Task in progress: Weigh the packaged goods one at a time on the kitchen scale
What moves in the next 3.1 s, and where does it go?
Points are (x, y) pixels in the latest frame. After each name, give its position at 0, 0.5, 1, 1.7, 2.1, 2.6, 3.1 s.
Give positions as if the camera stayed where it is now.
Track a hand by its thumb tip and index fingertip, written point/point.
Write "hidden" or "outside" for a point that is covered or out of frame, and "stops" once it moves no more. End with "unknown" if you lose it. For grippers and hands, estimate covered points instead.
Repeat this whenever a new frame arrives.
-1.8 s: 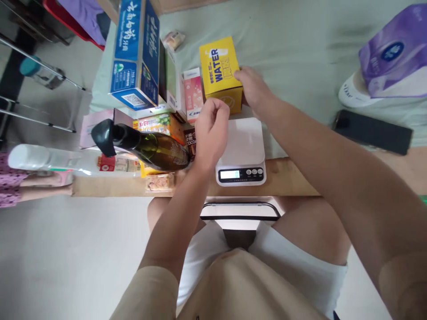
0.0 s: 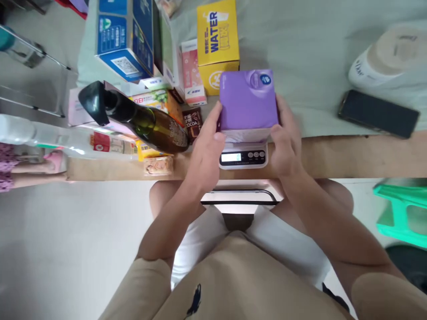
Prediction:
left hand: (223, 135)/(231, 109) (204, 143)/(210, 147) (214, 155)/(202, 167) (184, 156)/(208, 162) (182, 154)/(212, 151) (192, 141)/(211, 139) (189, 139)/(202, 118)
right hand: (273, 126)/(267, 98) (314, 109)/(290, 109) (303, 108)/(314, 105) (342, 102)/(308, 99) (347, 106)/(315, 94) (342, 106)/(305, 100) (340, 108)/(318, 96)

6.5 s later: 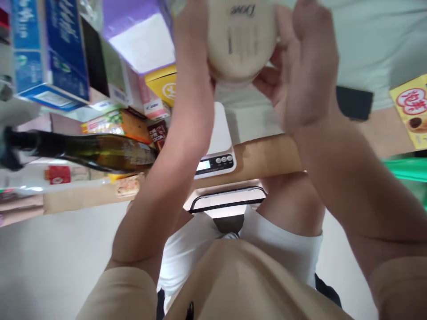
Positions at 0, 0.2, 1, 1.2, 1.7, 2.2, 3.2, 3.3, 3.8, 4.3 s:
round Dove jar: (242, 37) (183, 103) (196, 125) stops
right hand: outside/(244, 6) (198, 77)/(186, 90) (259, 124)/(267, 114) (261, 117)/(262, 122) (283, 117)/(265, 152) (242, 131)/(256, 144) (249, 120)/(246, 125) (239, 125)/(247, 121) (242, 127)/(245, 122) (240, 128)/(241, 123)

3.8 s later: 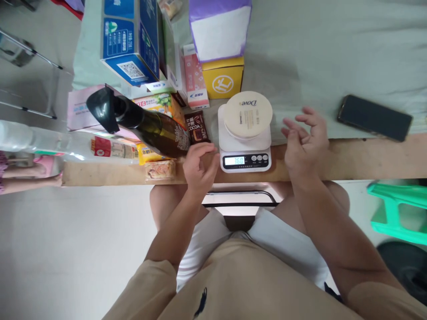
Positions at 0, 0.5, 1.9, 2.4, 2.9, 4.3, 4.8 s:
round Dove jar: (248, 116) (248, 116) (291, 54) (266, 49) (256, 52) (260, 51) (260, 51)
right hand: (292, 126)/(292, 122) (291, 126)/(290, 121) (307, 42)/(300, 49) (284, 44)/(278, 49) (281, 41)/(269, 43) unknown

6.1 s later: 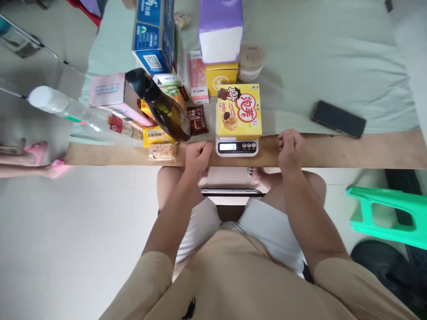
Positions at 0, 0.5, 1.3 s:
left hand: (210, 144)/(199, 156) (210, 150)/(198, 157) (217, 137)/(213, 132)
right hand: (286, 130)/(277, 140) (279, 130)/(273, 142) (271, 135)/(271, 126)

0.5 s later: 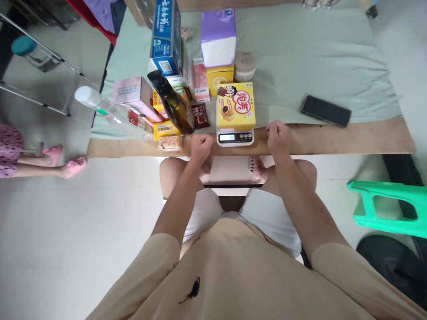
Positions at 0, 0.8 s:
left hand: (211, 140)/(201, 146) (216, 127)/(213, 124)
right hand: (270, 120)/(266, 132) (263, 124)/(263, 118)

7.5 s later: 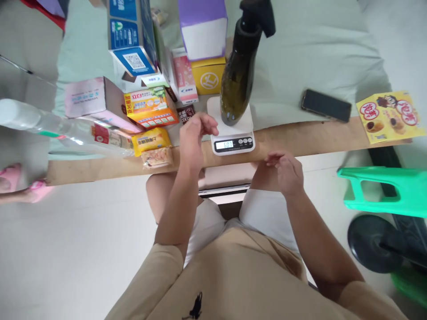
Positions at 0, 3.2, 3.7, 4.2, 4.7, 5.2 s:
dark green pump bottle: (240, 73) (405, 95) (394, 107) stops
small brown cocoa packet: (187, 114) (187, 114) (187, 114) (184, 116) (191, 129) (232, 109)
left hand: (195, 114)/(212, 129) (399, 157)/(388, 129) (194, 149)/(200, 139) unknown
right hand: (281, 155)/(268, 157) (424, 124)/outside (230, 163)/(223, 147) (181, 122)/(180, 119) (195, 143)/(188, 134) (241, 119)/(235, 114)

